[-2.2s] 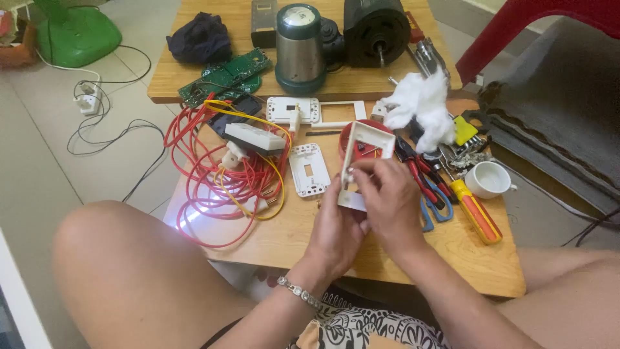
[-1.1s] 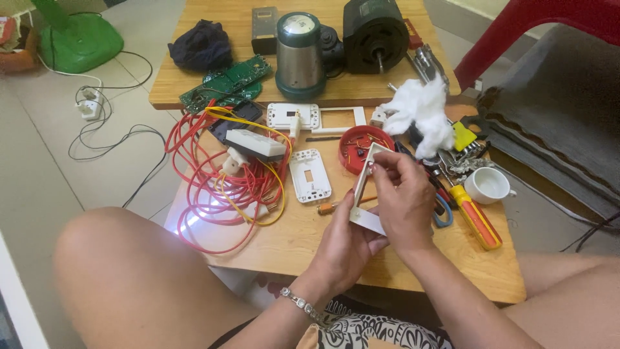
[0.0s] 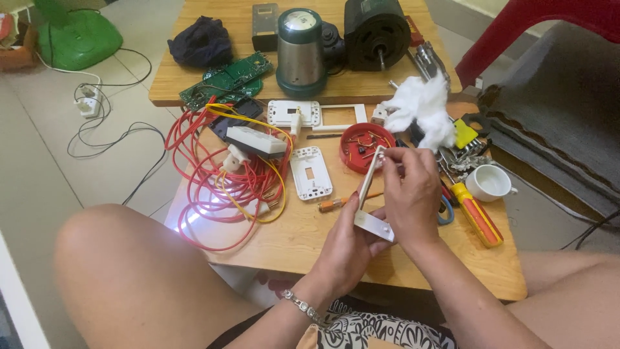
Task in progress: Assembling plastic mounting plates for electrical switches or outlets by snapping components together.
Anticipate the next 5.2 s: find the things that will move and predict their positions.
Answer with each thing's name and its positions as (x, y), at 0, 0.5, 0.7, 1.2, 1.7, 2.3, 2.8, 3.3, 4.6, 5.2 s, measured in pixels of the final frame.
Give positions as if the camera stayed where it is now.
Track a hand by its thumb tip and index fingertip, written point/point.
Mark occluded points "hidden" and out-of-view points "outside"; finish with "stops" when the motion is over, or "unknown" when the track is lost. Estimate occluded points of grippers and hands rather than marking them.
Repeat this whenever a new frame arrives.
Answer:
white rectangular faceplate frame: (378, 194) (374, 200) (372, 200) (370, 195) (368, 193) (369, 193) (369, 194) (364, 193) (362, 212) (355, 206)
small cotton wad: (380, 155) (378, 163) (374, 165) (387, 165) (386, 163) (389, 164) (392, 167) (391, 162) (363, 182) (372, 183)
left hand: (355, 198)/(379, 192) (352, 202)/(369, 190) (352, 201)/(367, 185) (346, 200)/(362, 184) (345, 196)/(369, 195) (346, 197)/(359, 181) (340, 194)/(355, 183) (384, 213)/(364, 182) (352, 211)/(344, 192) (347, 208)/(344, 190)
right hand: (387, 162)/(385, 158) (386, 169)/(384, 160) (380, 174)/(379, 163) (394, 169)/(395, 167) (394, 168)/(389, 160) (396, 168)/(394, 160) (396, 171)/(391, 164) (395, 166)/(394, 164) (365, 185)/(361, 177) (352, 198)/(349, 182)

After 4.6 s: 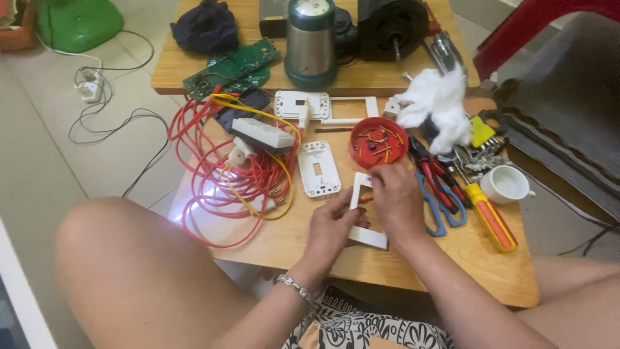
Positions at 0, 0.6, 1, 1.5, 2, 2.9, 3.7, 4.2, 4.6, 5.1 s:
white rectangular faceplate frame: (369, 210) (362, 204) (365, 206) (366, 205) (379, 206) (384, 217) (374, 212) (371, 214) (380, 211) (386, 212)
small cotton wad: (370, 179) (380, 181) (387, 182) (395, 183) (397, 192) (389, 183) (363, 190) (358, 183) (373, 180) (381, 179)
small orange screwdriver: (360, 198) (360, 198) (360, 198) (360, 198) (345, 199) (329, 190) stops
left hand: (359, 210)/(351, 189) (354, 207)/(350, 188) (351, 207)/(344, 188) (354, 211)/(343, 193) (362, 206)/(343, 192) (374, 242)/(374, 222) (387, 249)/(368, 211) (385, 247)/(361, 219) (387, 247)/(368, 211) (387, 247)/(371, 212)
right hand: (373, 183)/(368, 174) (359, 196)/(356, 179) (387, 203)/(380, 184) (396, 190)/(398, 181) (392, 201)/(399, 195) (391, 187)/(394, 177) (365, 193)/(366, 187) (361, 186)/(358, 181) (376, 182)/(371, 178) (382, 178)/(382, 174)

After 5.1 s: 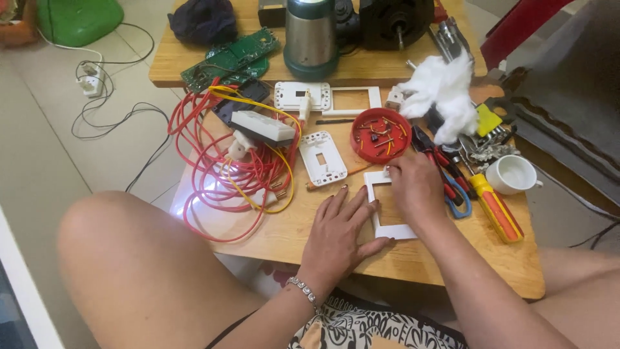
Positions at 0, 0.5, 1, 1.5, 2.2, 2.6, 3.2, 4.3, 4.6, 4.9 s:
white rectangular faceplate frame: (391, 205) (391, 204) (382, 215) (381, 213) (381, 213) (382, 212) (381, 212) (377, 223) (373, 220) (369, 223)
small cotton wad: (387, 172) (395, 169) (379, 175) (387, 194) (378, 184) (378, 184) (373, 174) (376, 193) (378, 199) (378, 199)
white slotted mounting plate: (322, 159) (322, 159) (322, 159) (322, 159) (322, 159) (322, 159) (322, 159) (326, 155) (330, 151) (331, 151)
left hand: (393, 240)/(376, 205) (393, 240)/(375, 205) (388, 236)/(364, 211) (391, 231)/(360, 203) (390, 231)/(360, 206) (390, 231)/(361, 204) (389, 233)/(361, 205) (391, 240)/(358, 186) (389, 236)/(355, 184) (392, 239)/(351, 182)
right hand: (388, 171)/(388, 167) (398, 169)/(399, 166) (386, 173)/(387, 173) (391, 195)/(391, 194) (381, 183)/(381, 182) (382, 182)/(382, 180) (377, 177)/(375, 171) (368, 192)/(367, 191) (384, 199)/(380, 198) (365, 202)/(363, 198)

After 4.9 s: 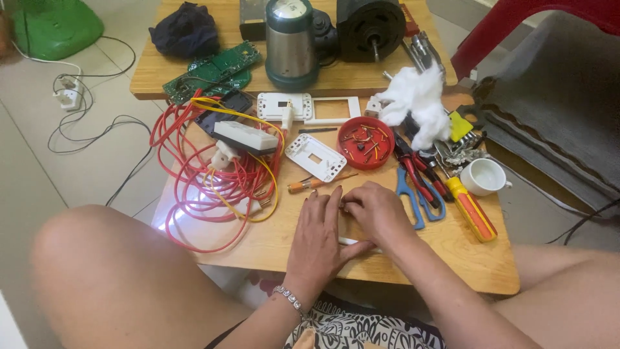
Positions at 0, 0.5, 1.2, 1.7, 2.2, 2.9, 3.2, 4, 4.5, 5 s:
white rectangular faceplate frame: (354, 229) (352, 232) (353, 226) (345, 221) (349, 221) (351, 219) (353, 220) (354, 220) (352, 213) (356, 215)
small cotton wad: (363, 205) (365, 205) (367, 206) (365, 208) (370, 210) (374, 215) (374, 204) (376, 221) (376, 215) (375, 198)
left hand: (376, 244)/(335, 189) (369, 243)/(336, 187) (373, 246)/(344, 201) (362, 241)/(335, 198) (362, 239)/(339, 198) (363, 237)/(342, 197) (364, 239)/(343, 197) (365, 237)/(342, 197) (361, 232)/(341, 192) (361, 234)/(348, 193)
right hand: (350, 208)/(348, 204) (345, 209)/(340, 205) (373, 207)/(370, 206) (371, 212)/(372, 213) (378, 214)/(375, 214) (380, 221)/(375, 217) (379, 209)/(375, 204) (382, 223)/(381, 222) (381, 218)/(378, 214) (377, 205)/(378, 201)

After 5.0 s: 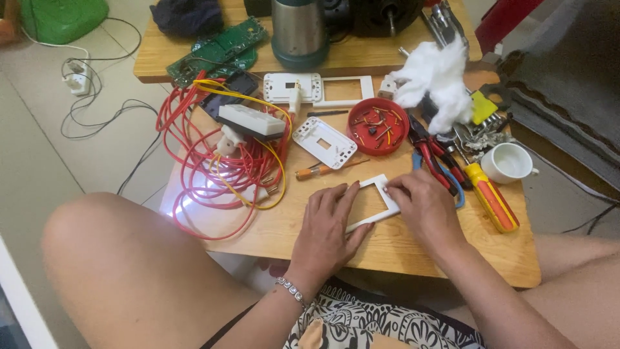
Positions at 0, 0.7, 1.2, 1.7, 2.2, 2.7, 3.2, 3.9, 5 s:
white rectangular faceplate frame: (365, 205) (366, 197) (370, 192) stops
small cotton wad: (386, 186) (388, 199) (380, 199) (370, 209) (360, 218) (357, 223) (387, 187) (385, 165) (370, 163)
left hand: (370, 224)/(357, 182) (366, 221)/(355, 183) (367, 224)/(359, 187) (369, 232)/(355, 178) (364, 233)/(356, 179) (360, 234)/(356, 177) (360, 229)/(356, 177) stops
right hand: (387, 194)/(388, 189) (392, 203)/(391, 202) (385, 205)/(382, 204) (366, 213)/(365, 210) (366, 224)/(363, 218) (363, 228)/(358, 219) (390, 191)/(390, 191) (389, 165)/(389, 162) (373, 169)/(369, 162)

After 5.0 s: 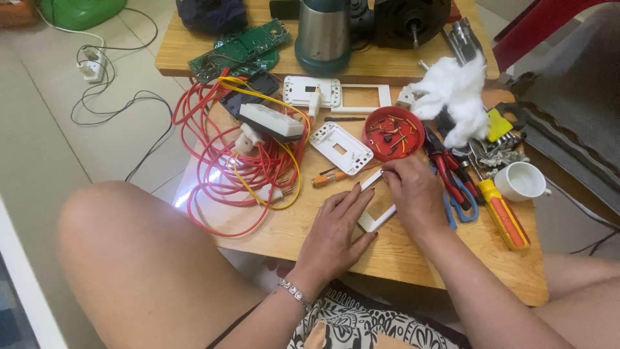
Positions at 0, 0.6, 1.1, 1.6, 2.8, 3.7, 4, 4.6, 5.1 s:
white rectangular faceplate frame: (381, 199) (382, 198) (385, 198) (386, 198) (384, 198) (382, 198) (387, 199) (390, 203) (359, 175)
small cotton wad: (383, 171) (385, 175) (410, 191) (406, 193) (359, 218) hidden hidden (405, 217) (408, 205)
left hand: (372, 235)/(372, 190) (373, 234)/(372, 191) (376, 232)/(372, 190) (382, 238)/(372, 190) (368, 244)/(368, 193) (367, 240)/(365, 182) (372, 243)/(369, 186) (382, 243)/(377, 217) (347, 210)/(346, 200)
right hand: (385, 176)/(381, 169) (388, 179)/(386, 174) (412, 195)/(411, 192) (411, 197)/(411, 194) (366, 222)/(364, 218) (355, 211)/(355, 208) (366, 233)/(362, 229) (410, 221)/(406, 215) (414, 213)/(408, 201)

